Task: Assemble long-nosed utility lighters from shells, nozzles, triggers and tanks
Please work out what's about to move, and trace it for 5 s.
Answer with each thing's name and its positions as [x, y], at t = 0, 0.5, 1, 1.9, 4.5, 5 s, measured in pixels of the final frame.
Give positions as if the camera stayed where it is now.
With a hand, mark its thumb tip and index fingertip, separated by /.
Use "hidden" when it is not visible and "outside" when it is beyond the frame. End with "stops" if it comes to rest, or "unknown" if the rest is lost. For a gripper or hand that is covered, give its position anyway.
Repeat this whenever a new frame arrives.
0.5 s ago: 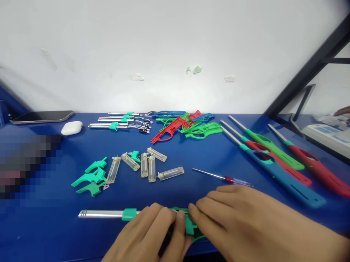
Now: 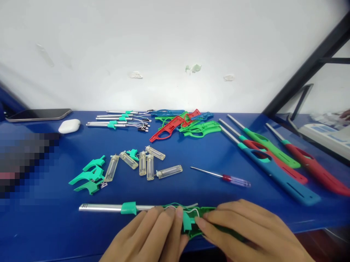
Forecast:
green lower lighter shell: [205, 218] [199, 219] [193, 219] [190, 220] [196, 245] [196, 245]
metal nozzle with teal collar: hidden hidden [126, 212] [124, 211] [120, 219] [120, 219]
teal trigger: [188, 221] [184, 217] [179, 217] [180, 217] [180, 229] [180, 229]
clear fuel tank: [170, 172] [170, 172] [170, 172] [170, 172] [176, 173] [177, 173]
right hand: [207, 244]/[197, 218] [219, 231]/[197, 214] [209, 230]/[189, 220] [202, 226]/[185, 222] [210, 179]/[172, 172] [210, 179]/[172, 174]

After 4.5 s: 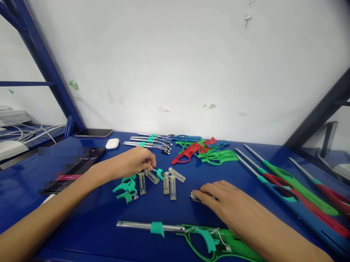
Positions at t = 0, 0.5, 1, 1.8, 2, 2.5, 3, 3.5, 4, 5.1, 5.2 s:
clear fuel tank: [197, 196] [197, 197] [202, 193] [210, 185] [210, 190] [211, 190] [212, 187] [205, 194] [212, 190] [245, 221] [246, 223]
small metal valve lever: [155, 170] [155, 168] [156, 166] [187, 168] [187, 173] [194, 179] [195, 178] [195, 193] [202, 189] [225, 211] [226, 215]
right hand: [231, 210]/[192, 195] [230, 210]/[193, 197] [229, 206]/[196, 192] [213, 188]/[205, 183] [208, 193]/[200, 185] [206, 192]/[198, 184] [211, 188]/[201, 183] [229, 188]/[195, 181] [233, 191]/[201, 182] [239, 218]/[227, 210] [239, 218]/[231, 218]

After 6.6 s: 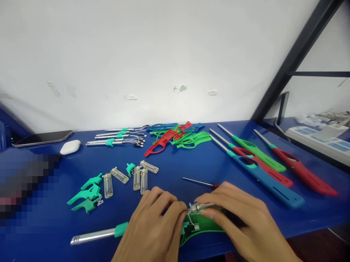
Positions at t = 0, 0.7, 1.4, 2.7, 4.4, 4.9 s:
clear fuel tank: [205, 207] [202, 207] [199, 210] [198, 217] [203, 217] [203, 218]
left hand: [177, 211]/[186, 216] [173, 212]/[185, 213] [202, 231]/[194, 203] [185, 230]/[188, 226] unknown
right hand: [202, 207]/[198, 211] [201, 209]/[194, 208] [205, 203]/[194, 207] [204, 215]/[200, 220] [236, 223]/[220, 214] [211, 158]/[200, 152]

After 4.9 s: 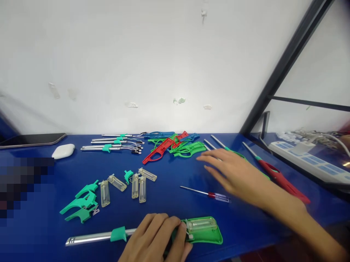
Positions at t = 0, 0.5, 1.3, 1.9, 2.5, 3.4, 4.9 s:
green lower lighter shell: hidden hidden [186, 238] [186, 238] [186, 238] [178, 246] [185, 246]
metal nozzle with teal collar: hidden hidden [113, 236] [111, 236] [133, 233] [102, 237] [88, 236]
green hollow shell half: [190, 150] [188, 153] [181, 178] [187, 177] stops
green lighter shell cover: [186, 146] [186, 146] [186, 146] [191, 155] [192, 150] [186, 237] [181, 234]
right hand: [207, 167]/[197, 161] [194, 156]/[190, 148] [191, 176]/[188, 175] [194, 161]/[189, 153] [195, 153]/[191, 149] [201, 253]/[195, 219] [197, 237]/[190, 217]

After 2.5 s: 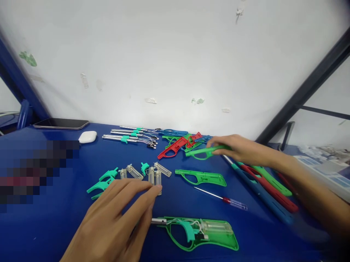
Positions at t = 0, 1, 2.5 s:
green lower lighter shell: [203, 236] [195, 242] [199, 244]
metal nozzle with teal collar: [156, 221] [128, 218] [113, 216]
green lighter shell cover: [209, 151] [211, 234] [206, 229]
left hand: [141, 197]/[160, 189] [153, 211]/[170, 212] [149, 219]/[173, 216]
right hand: [211, 155]/[206, 150] [218, 254]/[212, 220] [213, 238]/[205, 217]

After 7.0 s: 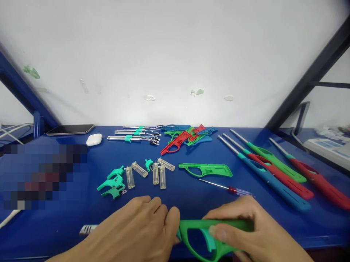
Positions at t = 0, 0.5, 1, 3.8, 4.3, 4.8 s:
green lower lighter shell: [214, 250] [213, 246] [208, 224] [190, 258] [198, 251] [194, 233]
metal nozzle with teal collar: [93, 230] [114, 201] [114, 177] [101, 219] [102, 209] [90, 226]
teal trigger: [209, 239] [203, 236] [193, 213] hidden [194, 255] [188, 230]
green lighter shell cover: [218, 229] [216, 231] [212, 218] [192, 253] [202, 244] [197, 221]
left hand: [151, 228]/[169, 223] [164, 215]/[164, 224] [161, 193]/[161, 196] [147, 250]/[154, 246] [153, 237]/[155, 239] [154, 226]/[155, 229]

